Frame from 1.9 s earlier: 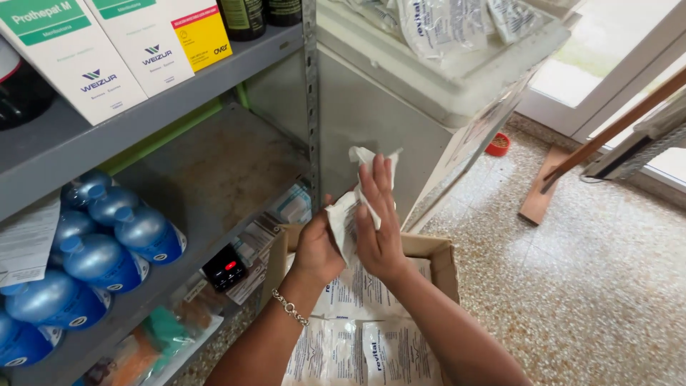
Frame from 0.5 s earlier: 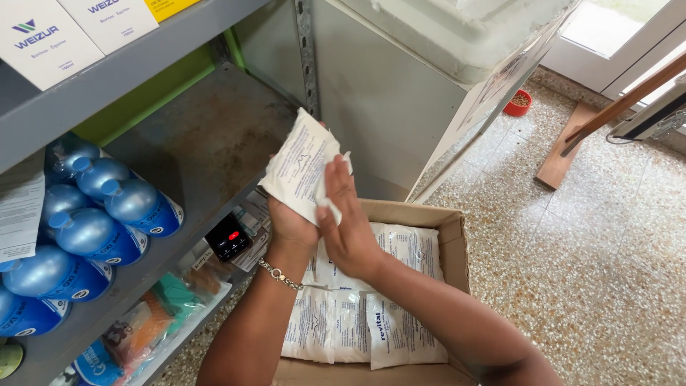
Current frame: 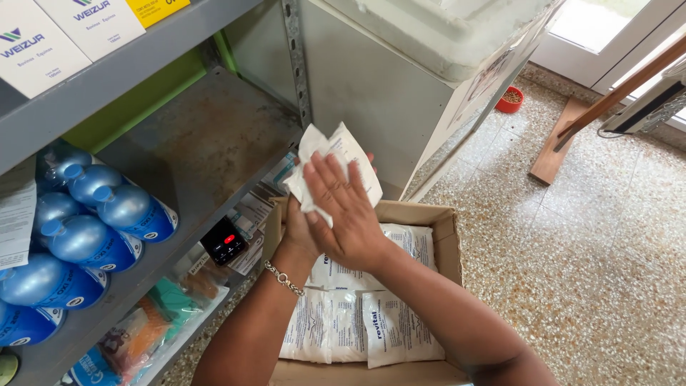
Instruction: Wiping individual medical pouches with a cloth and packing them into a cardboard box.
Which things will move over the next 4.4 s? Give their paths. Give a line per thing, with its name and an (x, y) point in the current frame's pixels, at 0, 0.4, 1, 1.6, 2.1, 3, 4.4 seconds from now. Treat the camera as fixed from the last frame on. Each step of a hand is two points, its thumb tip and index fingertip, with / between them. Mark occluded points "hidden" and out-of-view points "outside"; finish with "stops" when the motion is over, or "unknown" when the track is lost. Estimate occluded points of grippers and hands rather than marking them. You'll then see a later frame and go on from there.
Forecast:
white wiping cloth: (309, 172) (339, 146) (351, 126) (253, 206) (339, 129) (346, 157) (347, 197)
white Revital pouch: (348, 166) (305, 177) (311, 171) (301, 177) (311, 197) (312, 198) (290, 307)
left hand: (281, 163)/(341, 142) (260, 164)/(325, 133) (234, 156)/(290, 125) (280, 178)/(284, 143) (285, 156)/(341, 138) (323, 176)/(309, 164) (311, 336)/(316, 345)
right hand: (308, 215)/(306, 167) (340, 174)/(349, 133) (360, 152)/(357, 156) (297, 250)/(268, 218) (340, 183)/(346, 134) (367, 171)/(354, 156) (329, 226)/(339, 204)

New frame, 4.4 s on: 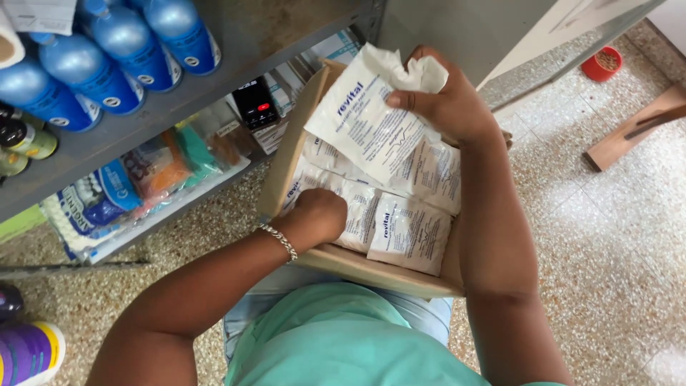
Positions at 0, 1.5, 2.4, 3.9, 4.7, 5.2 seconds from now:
white wiping cloth: (420, 75) (375, 114) (402, 54) (450, 38) (477, 29) outside
white Revital pouch: (367, 113) (367, 222) (382, 198) stops
white Revital pouch: hidden hidden hidden outside (399, 55) (397, 64)
left hand: (326, 220)/(328, 230) (362, 241)/(382, 230) (447, 105)/(451, 91) outside (354, 12)/(414, 3) (363, 2)/(445, 1)
right hand: (388, 103)/(408, 81) (367, 140)/(370, 116) (416, 66)/(427, 63) (495, 19)/(460, 21) (448, 30)/(463, 21) (407, 53)/outside

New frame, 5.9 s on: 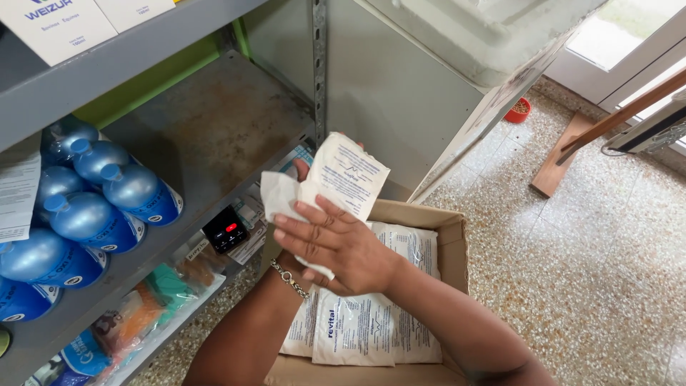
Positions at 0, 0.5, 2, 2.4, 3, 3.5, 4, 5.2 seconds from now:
white wiping cloth: (284, 204) (355, 134) (410, 137) (282, 202) (351, 161) (396, 175) (370, 205) (338, 224)
white Revital pouch: (345, 180) (352, 198) (349, 155) (334, 167) (325, 175) (355, 208) (331, 231) (332, 255)
left hand: (298, 212)/(314, 170) (286, 169)/(357, 144) (266, 144)/(315, 125) (280, 150)/(315, 126) (289, 161)/(330, 120) (338, 188)/(315, 142) (300, 217)/(298, 188) (355, 300)/(334, 244)
right hand: (302, 279)/(274, 234) (341, 200)/(339, 150) (394, 141)/(395, 135) (307, 245)/(291, 196) (342, 172)/(343, 146) (365, 195)/(357, 187) (349, 225)/(366, 209) (330, 229)/(341, 217)

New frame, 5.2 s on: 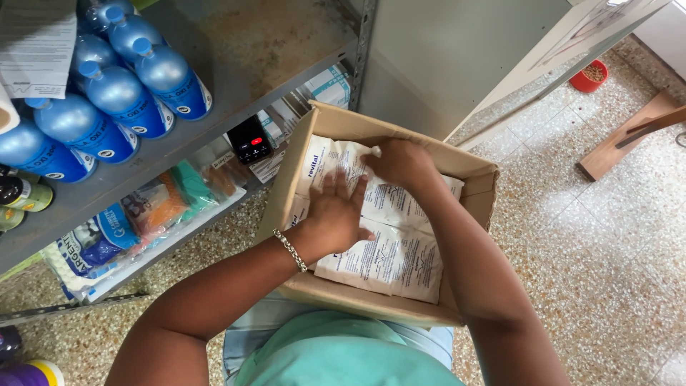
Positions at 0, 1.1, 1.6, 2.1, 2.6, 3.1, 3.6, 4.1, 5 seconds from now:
white wiping cloth: (371, 157) (430, 82) (410, 93) (404, 100) (401, 105) (430, 82) (487, 97) (465, 70) (454, 59)
white Revital pouch: (359, 184) (398, 180) stops
white Revital pouch: hidden hidden outside outside outside outside (479, 17) (357, 76) (397, 104)
left hand: (373, 235)/(362, 176) (466, 195)/(449, 162) outside outside outside outside (390, 18)/(395, 7) (323, 65)/(368, 55) (368, 81)/(417, 75)
right hand: (362, 158)/(375, 151) (445, 85)/(441, 73) (416, 96)/(419, 86) (411, 103)/(412, 93) (409, 107)/(409, 99) (423, 89)/(434, 72) (461, 72)/(466, 80) (467, 88)/(471, 69) (461, 80)/(459, 44)

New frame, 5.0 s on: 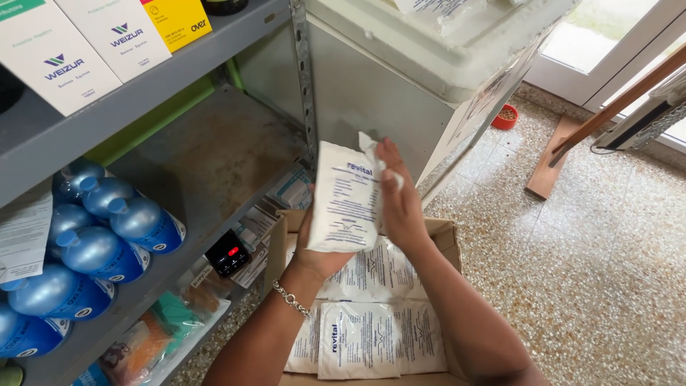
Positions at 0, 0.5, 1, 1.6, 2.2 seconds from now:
white wiping cloth: (377, 159) (331, 195) (357, 186) (337, 210) (318, 198)
white Revital pouch: (345, 198) (351, 192) (351, 217) (323, 204) (354, 206)
left hand: (315, 187)/(355, 172) (327, 191)/(366, 181) (343, 197)/(377, 193) (280, 178)/(331, 163) (308, 193)/(344, 173)
right hand: (387, 175)/(379, 145) (332, 242)/(319, 194) (348, 225)/(337, 173) (321, 241)/(319, 186) (326, 225)/(305, 187)

